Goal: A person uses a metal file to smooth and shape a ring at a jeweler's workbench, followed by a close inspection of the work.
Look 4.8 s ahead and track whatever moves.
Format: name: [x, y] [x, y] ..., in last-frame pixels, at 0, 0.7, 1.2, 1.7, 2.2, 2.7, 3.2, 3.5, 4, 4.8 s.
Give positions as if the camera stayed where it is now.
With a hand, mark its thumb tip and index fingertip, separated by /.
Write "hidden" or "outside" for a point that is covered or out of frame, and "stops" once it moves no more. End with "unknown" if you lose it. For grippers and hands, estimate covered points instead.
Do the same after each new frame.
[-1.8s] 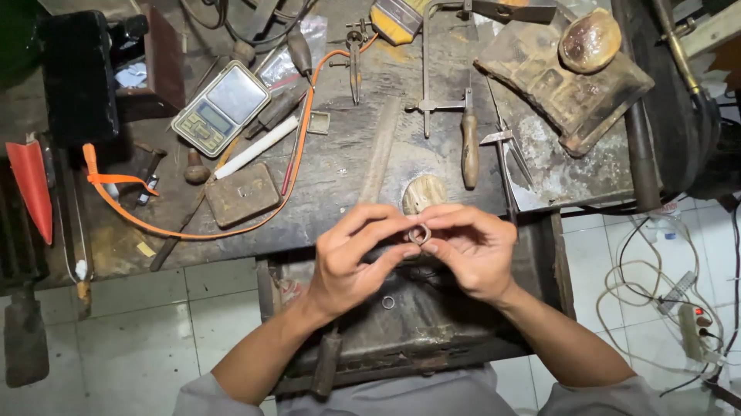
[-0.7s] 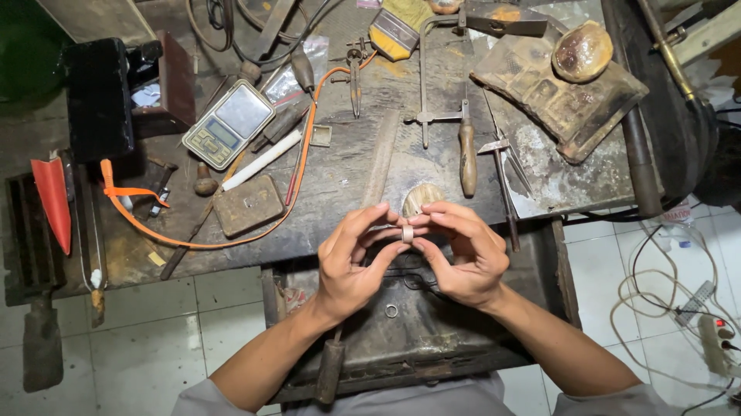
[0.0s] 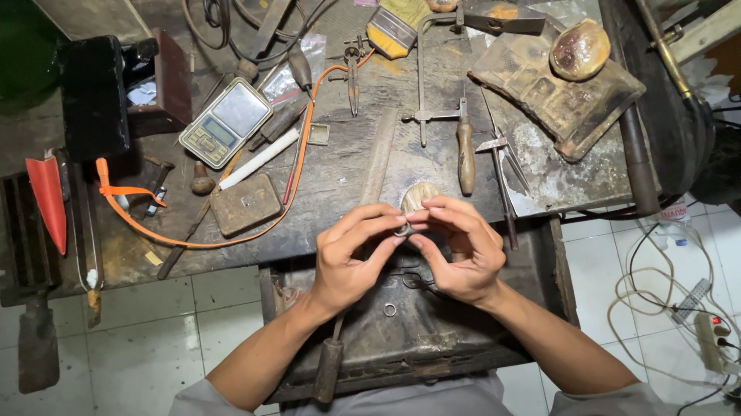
wide silver ring: [403, 229] [373, 203] hidden hidden hidden hidden hidden hidden hidden [362, 182]
left hand: [402, 233]/[403, 218] [368, 223]/[363, 200] [364, 260]/[356, 247] [364, 257]/[356, 244] [367, 259]/[358, 243] [366, 257]/[357, 245] [366, 256]/[359, 245] [367, 257]/[359, 247] [366, 257]/[355, 244] [366, 258]/[344, 231]
right hand: [415, 234]/[433, 210] [391, 218]/[391, 206] [393, 193]/[377, 191] [378, 226]/[375, 226] [386, 135]/[397, 149] [378, 220]/[370, 223] [393, 173]/[389, 176] [400, 155]/[390, 157] [387, 224]/[371, 221] [359, 213]/[363, 186]

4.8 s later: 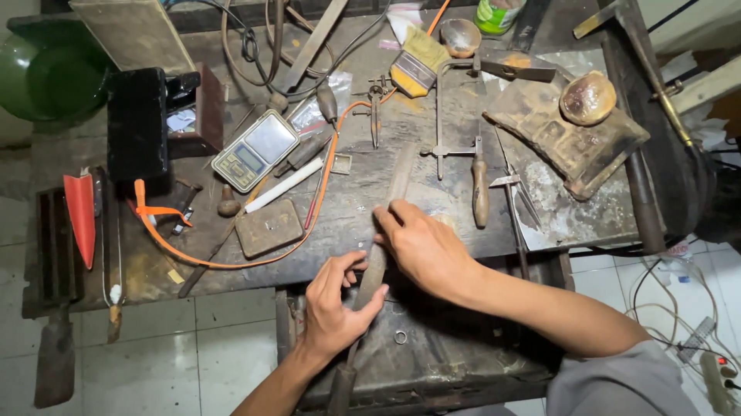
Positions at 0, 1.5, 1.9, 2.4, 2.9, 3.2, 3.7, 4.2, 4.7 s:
wide silver ring: [380, 210] [401, 174] hidden hidden hidden [397, 174] hidden hidden hidden
right hand: [375, 240]/[380, 214] [401, 174]/[416, 186] [409, 227]/[384, 216] [387, 271]/[385, 262] [398, 255]/[393, 250] [383, 179]/[414, 185] [381, 217]/[394, 230] [424, 184]/[416, 187] [416, 205]/[408, 208]

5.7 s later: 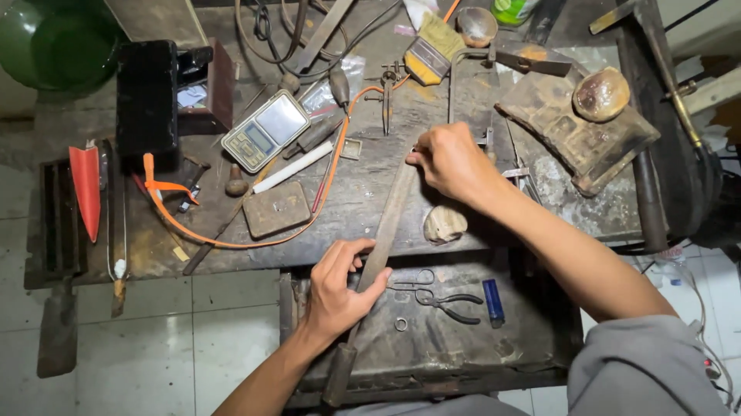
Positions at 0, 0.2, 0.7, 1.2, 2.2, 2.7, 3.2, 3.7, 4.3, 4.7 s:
wide silver ring: [415, 153] [382, 233] [414, 149] [424, 189] [398, 205] [393, 203] [388, 201] [391, 205] [400, 178] [399, 189]
right hand: [414, 162]/[420, 164] [389, 239]/[393, 239] [410, 158]/[412, 162] [432, 199]/[426, 178] [398, 213]/[394, 198] [414, 172]/[420, 178] [410, 220]/[403, 211] [405, 218]/[410, 216] [392, 187]/[414, 186] [398, 195]/[407, 195]

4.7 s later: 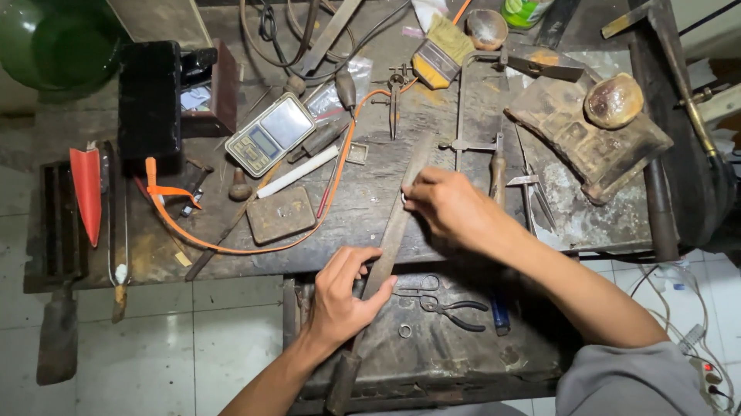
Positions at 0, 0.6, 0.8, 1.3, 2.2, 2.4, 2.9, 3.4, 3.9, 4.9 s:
wide silver ring: [405, 196] [406, 179] [407, 181] [410, 187] hidden hidden [415, 159] [416, 157] [418, 156] [401, 194]
right hand: [404, 203]/[414, 203] [419, 191]/[423, 195] [403, 240]/[400, 241] [396, 203]/[429, 191] [419, 163]/[417, 170] [428, 237]/[406, 230] [412, 167]/[424, 165] [399, 237]/[404, 235] [417, 163]/[428, 164] [412, 211]/[415, 210]

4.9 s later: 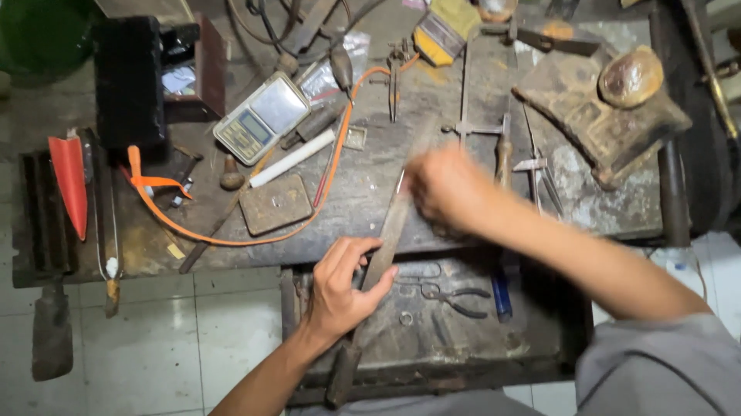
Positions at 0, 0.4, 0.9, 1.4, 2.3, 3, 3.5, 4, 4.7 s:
wide silver ring: [402, 181] [416, 150] hidden hidden [409, 196] [417, 199] [424, 201] [448, 236] [443, 249]
small silver ring: [406, 318] [406, 318] [406, 318] [406, 318] [406, 318] [406, 318] [406, 318] [423, 295] [460, 244]
left hand: [392, 265]/[380, 245] [391, 266]/[379, 246] [392, 267]/[380, 247] [389, 268]/[380, 246] [392, 268]/[381, 248] [392, 271]/[381, 251] [393, 271]/[380, 247] [449, 243]/[445, 233] [455, 255]/[449, 247]
right hand: [414, 199]/[417, 199] [414, 157]/[424, 157] [418, 167]/[427, 167] [404, 240]/[402, 237] [410, 201]/[412, 198] [417, 183]/[420, 187] [421, 210]/[419, 195] [419, 329]/[418, 321] [458, 249]/[476, 224]

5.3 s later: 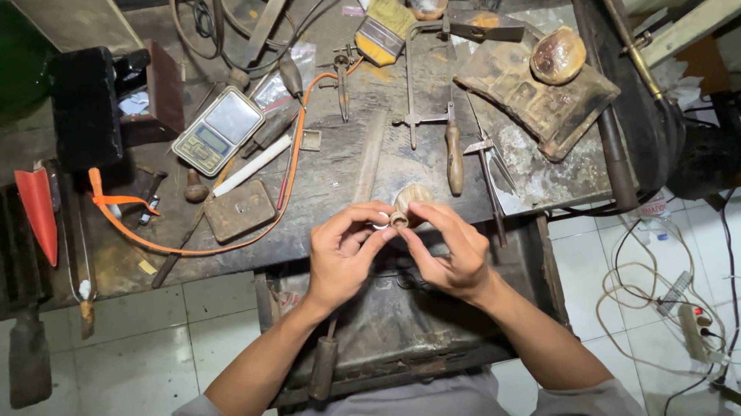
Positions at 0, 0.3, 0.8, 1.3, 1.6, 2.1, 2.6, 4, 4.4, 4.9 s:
wide silver ring: [381, 221] [382, 221] [381, 224] [367, 216] [367, 209] [370, 210] [368, 205] [358, 197] [348, 193] [373, 209]
left hand: [394, 227]/[388, 220] [394, 230]/[387, 223] [392, 230]/[377, 198] [378, 218]/[362, 193] [377, 215]/[367, 201] [376, 214]/[374, 209] [375, 210]/[373, 207] [359, 205]/[352, 190] [358, 200]/[355, 192] [381, 216]/[372, 216]
right hand: [404, 225]/[410, 204] [406, 225]/[414, 210] [401, 229]/[406, 214] [392, 289]/[384, 275] [399, 300]/[390, 296] [396, 295]/[401, 300] [393, 295]/[401, 299] [355, 304]/[344, 282] [357, 304]/[346, 283] [350, 272]/[342, 268]

